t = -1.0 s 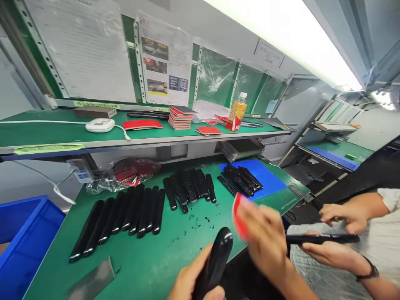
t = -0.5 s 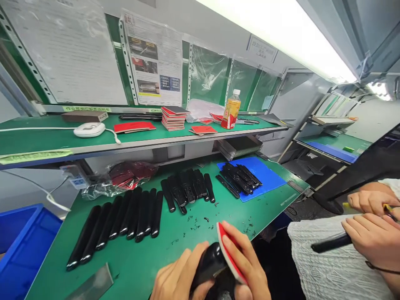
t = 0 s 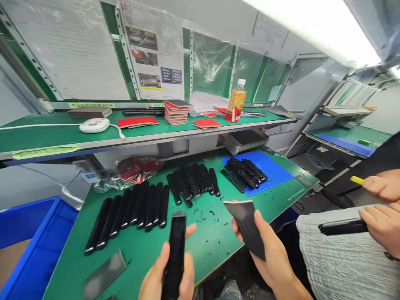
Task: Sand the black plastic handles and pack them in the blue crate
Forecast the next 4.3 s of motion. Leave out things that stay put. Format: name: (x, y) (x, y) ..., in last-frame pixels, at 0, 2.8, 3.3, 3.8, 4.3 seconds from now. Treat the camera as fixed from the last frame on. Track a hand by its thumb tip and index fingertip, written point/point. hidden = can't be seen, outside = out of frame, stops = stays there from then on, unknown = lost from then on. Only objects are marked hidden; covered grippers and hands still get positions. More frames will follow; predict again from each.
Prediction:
red-backed sanding pad: (246, 227) (279, 222) (256, 215) (232, 208) (212, 206)
black plastic handle: (175, 257) (163, 198) stops
black plastic handle: (233, 181) (235, 178) (234, 218) (201, 244) (201, 264)
left hand: (172, 244)/(191, 226) (240, 173)/(233, 172) (230, 200)/(232, 201) (200, 242)/(198, 237) (204, 258)/(202, 251)
right hand: (252, 213)/(231, 222) (335, 199)/(309, 192) unknown

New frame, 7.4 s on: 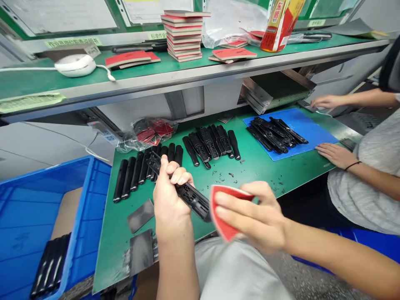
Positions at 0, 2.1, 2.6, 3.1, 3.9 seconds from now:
red-backed sanding pad: (227, 212) (362, 191) (284, 170) (297, 209) (268, 165)
black plastic handle: (182, 190) (265, 160) (262, 165) (254, 174) (183, 194)
left hand: (165, 162)/(165, 165) (265, 154)/(255, 147) unknown
right hand: (225, 258)/(209, 245) (352, 193)/(339, 173) (303, 171)/(282, 164) (279, 223)/(282, 186) (271, 161)/(255, 140)

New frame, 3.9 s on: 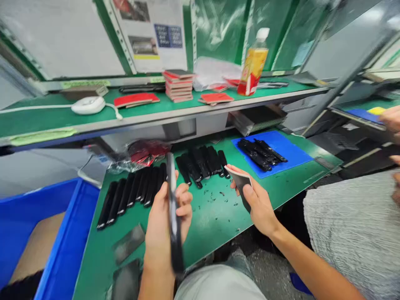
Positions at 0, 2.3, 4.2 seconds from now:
red-backed sanding pad: (241, 187) hidden (187, 203)
black plastic handle: (174, 215) (170, 215) (212, 216)
left hand: (169, 186)/(177, 175) (152, 193)/(150, 187) (177, 182)/(174, 181)

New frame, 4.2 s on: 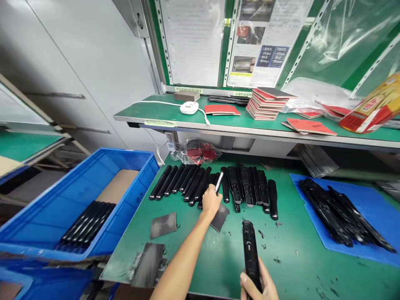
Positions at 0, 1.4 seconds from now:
black plastic handle: (217, 185) (90, 275)
black plastic handle: (251, 257) (176, 257)
left hand: (219, 191)/(217, 188) (94, 253)/(99, 252)
right hand: (243, 265)/(247, 251) (175, 272)/(175, 252)

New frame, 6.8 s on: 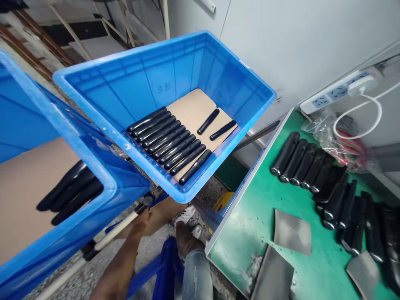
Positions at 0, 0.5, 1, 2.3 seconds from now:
black plastic handle: hidden hidden (355, 189) (250, 296)
black plastic handle: hidden hidden (367, 207) outside

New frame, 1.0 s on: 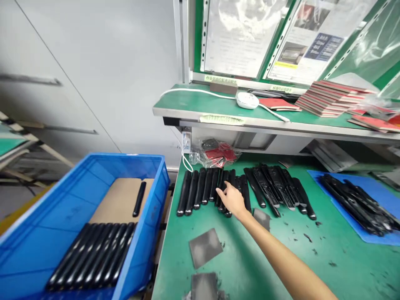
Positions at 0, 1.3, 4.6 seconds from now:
black plastic handle: (220, 188) outside hidden
black plastic handle: (229, 193) outside (245, 196)
left hand: (191, 249)/(184, 230) outside (203, 181)/(204, 177)
right hand: (220, 189)/(225, 183) outside/(227, 293) (247, 195)/(250, 195)

